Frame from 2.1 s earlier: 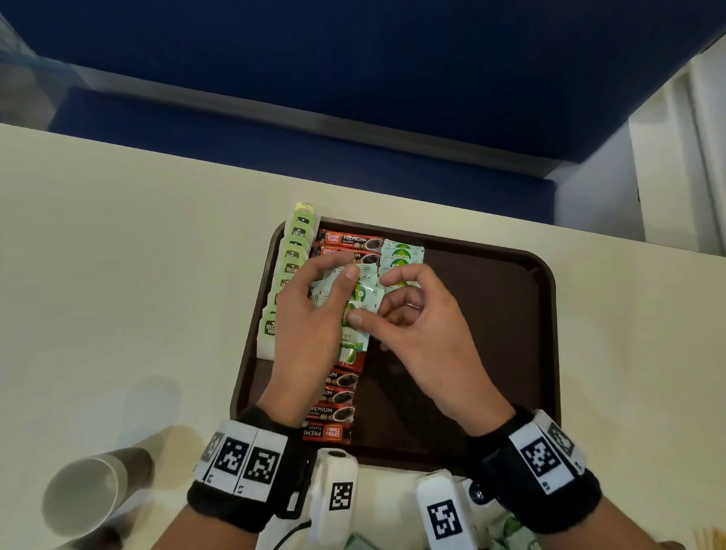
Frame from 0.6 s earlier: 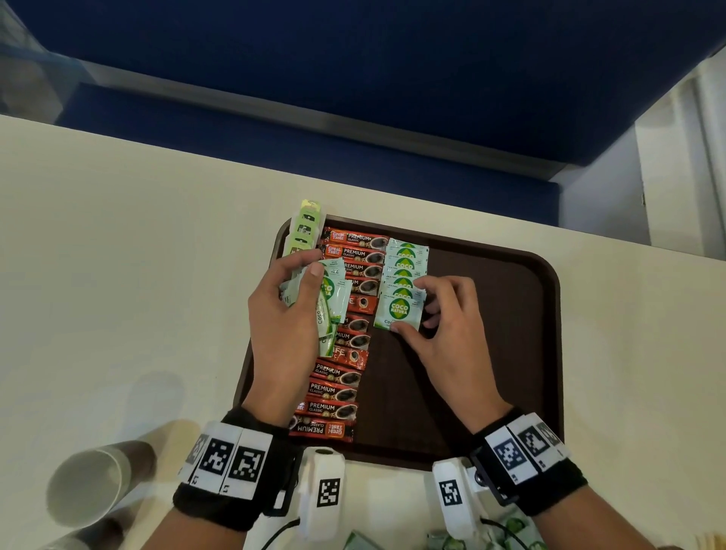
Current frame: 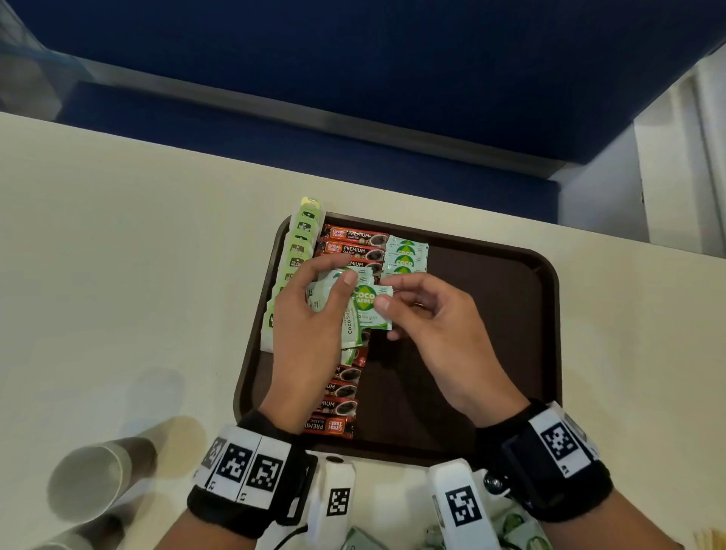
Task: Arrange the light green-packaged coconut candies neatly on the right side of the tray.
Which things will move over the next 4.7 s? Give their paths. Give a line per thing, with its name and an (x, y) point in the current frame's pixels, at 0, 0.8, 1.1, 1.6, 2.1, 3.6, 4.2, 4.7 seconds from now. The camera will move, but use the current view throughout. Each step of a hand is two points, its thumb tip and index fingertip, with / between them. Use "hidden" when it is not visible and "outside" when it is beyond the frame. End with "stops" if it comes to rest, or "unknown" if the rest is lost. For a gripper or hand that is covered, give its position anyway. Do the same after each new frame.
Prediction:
small stack of light green coconut candy packets: (340, 308) (325, 300) (323, 301) (337, 305) (347, 308) (343, 325) (340, 323) (359, 324)
light green coconut candy packet: (369, 305) (400, 318) (398, 317) (395, 316) (395, 316) (395, 316) hidden hidden
light green coconut candy packet: hidden hidden hidden hidden (365, 318) (401, 336) (397, 325) (398, 322)
left hand: (348, 271)/(349, 256) (321, 271)/(322, 254) (319, 272)/(320, 256) (333, 274)/(334, 258) (349, 283)/(352, 264) (355, 294)/(355, 288) (352, 294)/(353, 287) (375, 307)/(382, 279)
right hand: (380, 297)/(385, 281) (412, 321)/(421, 306) (409, 317)/(425, 297) (396, 308)/(416, 304) (380, 310)/(384, 296) (409, 339)/(424, 321) (404, 327)/(431, 302) (398, 305)/(406, 290)

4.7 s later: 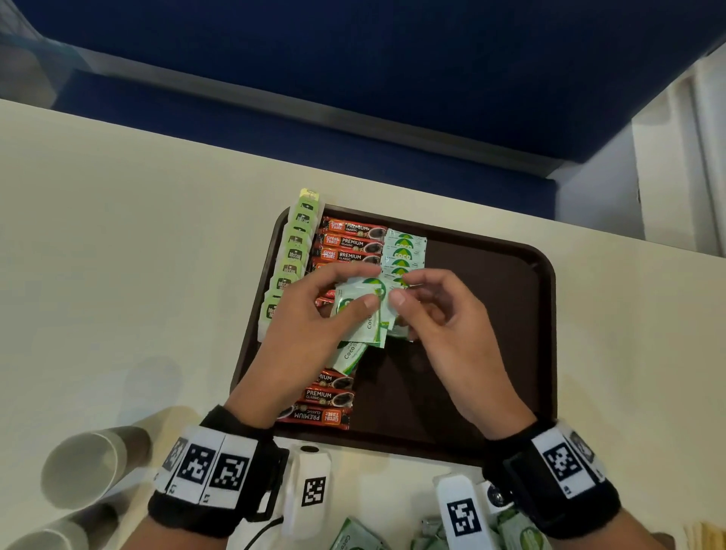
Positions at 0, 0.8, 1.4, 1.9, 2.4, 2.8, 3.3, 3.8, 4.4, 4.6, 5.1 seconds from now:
small stack of light green coconut candy packets: (357, 314) (339, 305) (335, 303) (357, 313) (357, 325) (339, 319) (336, 318) (338, 318) (362, 333) (357, 326) (342, 318)
light green coconut candy packet: (386, 297) (396, 329) (391, 324) (395, 332) (395, 332) (395, 332) hidden hidden hidden hidden hidden
light green coconut candy packet: hidden hidden hidden (383, 300) (401, 300) (395, 332) (391, 331) (392, 331) (397, 347) stops
light green coconut candy packet: hidden hidden hidden hidden hidden hidden hidden hidden (372, 319) (382, 293) (395, 299)
left hand: (374, 297)/(380, 269) (343, 285)/(343, 261) (340, 283)/(341, 260) (366, 291)/(355, 262) (368, 306)/(367, 286) (344, 297)/(344, 280) (340, 295)/(341, 278) (343, 295)/(342, 279) (373, 286)/(371, 282) (387, 311)/(377, 280) (370, 297)/(367, 291)
right hand: (397, 296)/(405, 282) (405, 330)/(410, 318) (404, 326)/(415, 299) (396, 303)/(402, 288) (418, 303)/(418, 297) (404, 332)/(407, 327) (395, 339)/(412, 306) (393, 339)/(419, 305) (383, 318)/(380, 287) (390, 304)/(402, 286) (399, 310)/(396, 296)

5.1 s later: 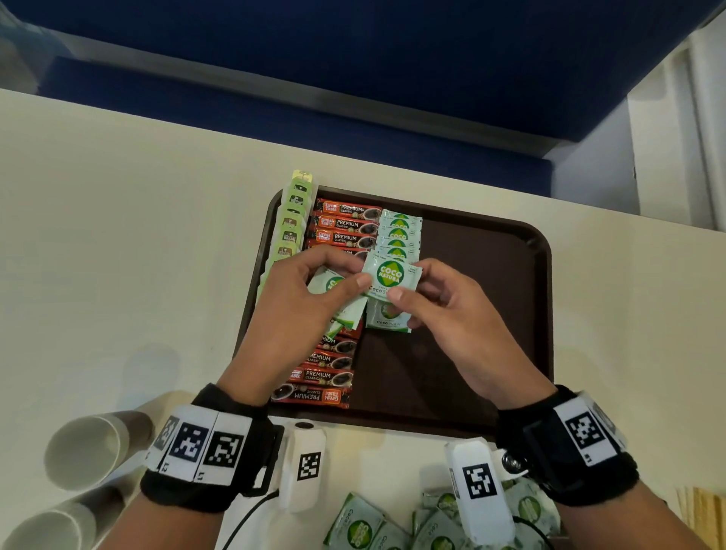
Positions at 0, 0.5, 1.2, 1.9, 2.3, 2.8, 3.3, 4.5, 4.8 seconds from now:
small stack of light green coconut candy packets: (338, 297) (325, 284) (326, 287) (326, 289) (324, 294) (326, 296) (328, 302) stops
light green coconut candy packet: (391, 277) (395, 313) (390, 319) (386, 349) (390, 345) (391, 325) (390, 321) (386, 328) (386, 343)
left hand: (366, 275)/(363, 269) (346, 256)/(343, 249) (346, 259)/(341, 249) (346, 263)/(342, 253) (345, 272)/(342, 262) (348, 271)/(345, 263) (348, 276)/(345, 268) (350, 276)/(347, 268) (353, 276)/(351, 269)
right hand: (395, 288)/(392, 274) (406, 314)/(409, 301) (398, 323)/(419, 291) (392, 332)/(428, 296) (390, 360)/(424, 316) (392, 338)/(425, 295) (392, 332)/(424, 294) (385, 330)/(419, 291) (390, 325)/(421, 291)

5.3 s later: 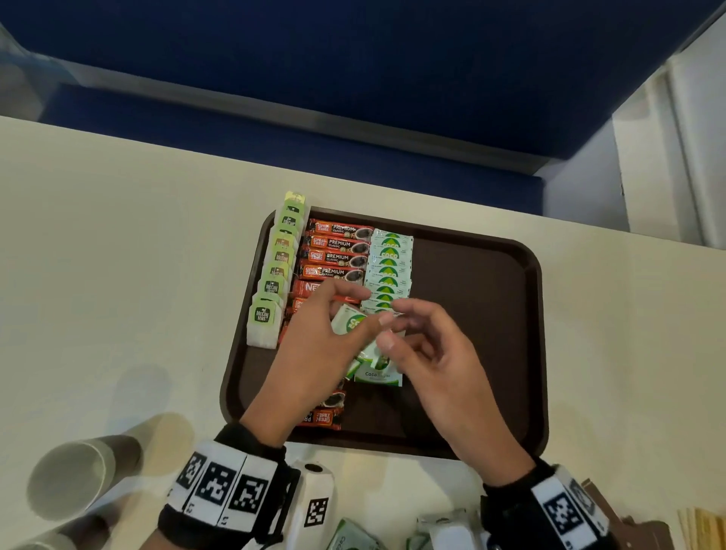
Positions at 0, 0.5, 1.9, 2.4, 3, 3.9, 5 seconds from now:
small stack of light green coconut candy packets: (355, 332) (362, 352) (338, 368) (356, 363) (361, 363) (382, 359) hidden
light green coconut candy packet: hidden (403, 331) (379, 364) (386, 370) (399, 360) (387, 344) (381, 351)
left hand: (387, 312)/(371, 294) (375, 332)/(373, 325) (359, 341)/(361, 343) (355, 360)/(363, 326) (361, 369)/(371, 363) (364, 362)/(367, 328) (365, 356)/(356, 320)
right hand: (386, 339)/(395, 309) (407, 337)/(415, 320) (381, 381)/(397, 348) (384, 384)/(405, 358) (400, 377)/(403, 369) (385, 377)/(393, 339) (399, 362)/(417, 312)

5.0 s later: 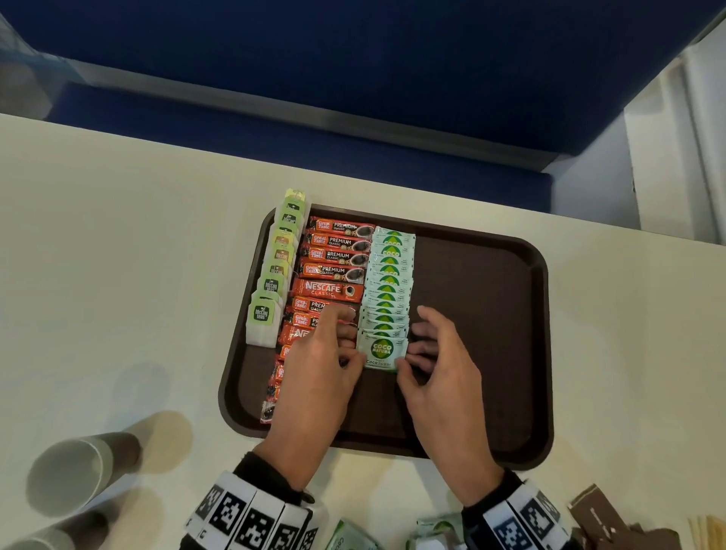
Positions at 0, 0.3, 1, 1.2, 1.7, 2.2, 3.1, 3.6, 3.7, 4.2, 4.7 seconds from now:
left hand: (365, 355)/(356, 319) (367, 357)/(356, 321) (373, 363)/(360, 317) (370, 361)/(360, 316) (370, 367)/(357, 319) (376, 394)/(384, 388) outside/(345, 522) outside/(402, 513) outside/(409, 507) outside/(413, 493) outside/(441, 498)
right hand: (399, 362)/(418, 311) (393, 365)/(418, 313) (391, 358)/(418, 314) (389, 360)/(417, 317) (381, 376)/(413, 323) (456, 381)/(474, 348) outside/(560, 526) outside/(545, 518) outside/(540, 517) outside/(549, 515) outside/(492, 495)

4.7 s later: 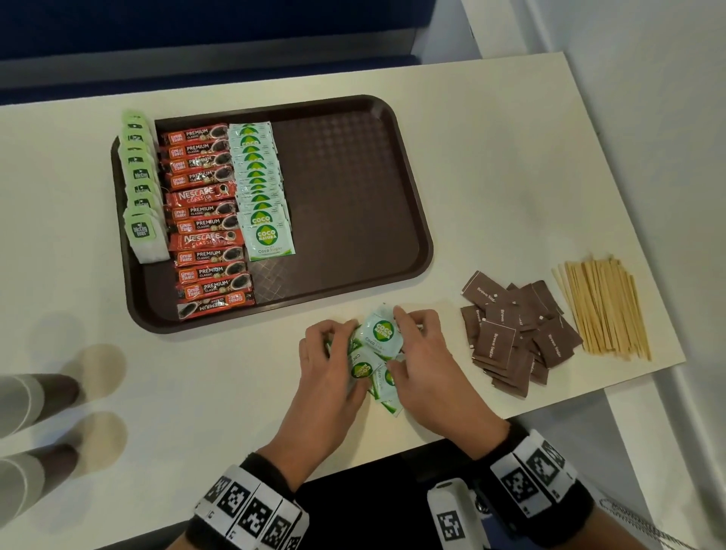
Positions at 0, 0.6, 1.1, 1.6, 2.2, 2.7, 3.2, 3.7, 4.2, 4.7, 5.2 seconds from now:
loose bunch of light green coconut candy packets: (375, 352) (384, 347) (377, 350) (373, 353) (371, 344) (374, 336) (372, 326) (332, 304) (226, 251) (138, 248) (153, 247)
light green coconut candy packet: hidden hidden hidden hidden hidden hidden hidden (414, 309) (333, 270) (268, 249) (269, 249)
brown sugar packet: hidden (433, 358) hidden hidden (456, 343) (456, 343) hidden hidden hidden hidden hidden
left hand: (364, 381)/(358, 321) (408, 388)/(368, 308) (384, 425)/(335, 314) (377, 392)/(356, 311) (375, 375)/(349, 311) (367, 361)/(375, 323) (367, 335)/(367, 320) (329, 292)/(326, 277) (219, 237)/(223, 218) (125, 235)/(145, 218) (143, 236)/(157, 221)
right hand: (393, 359)/(398, 305) (437, 356)/(435, 321) (396, 369)/(399, 295) (389, 376)/(366, 324) (380, 363)/(365, 304) (378, 356)/(378, 286) (376, 342)/(385, 300) (414, 305)/(428, 272) (339, 268)/(344, 253) (276, 250)/(281, 235) (275, 253)/(285, 225)

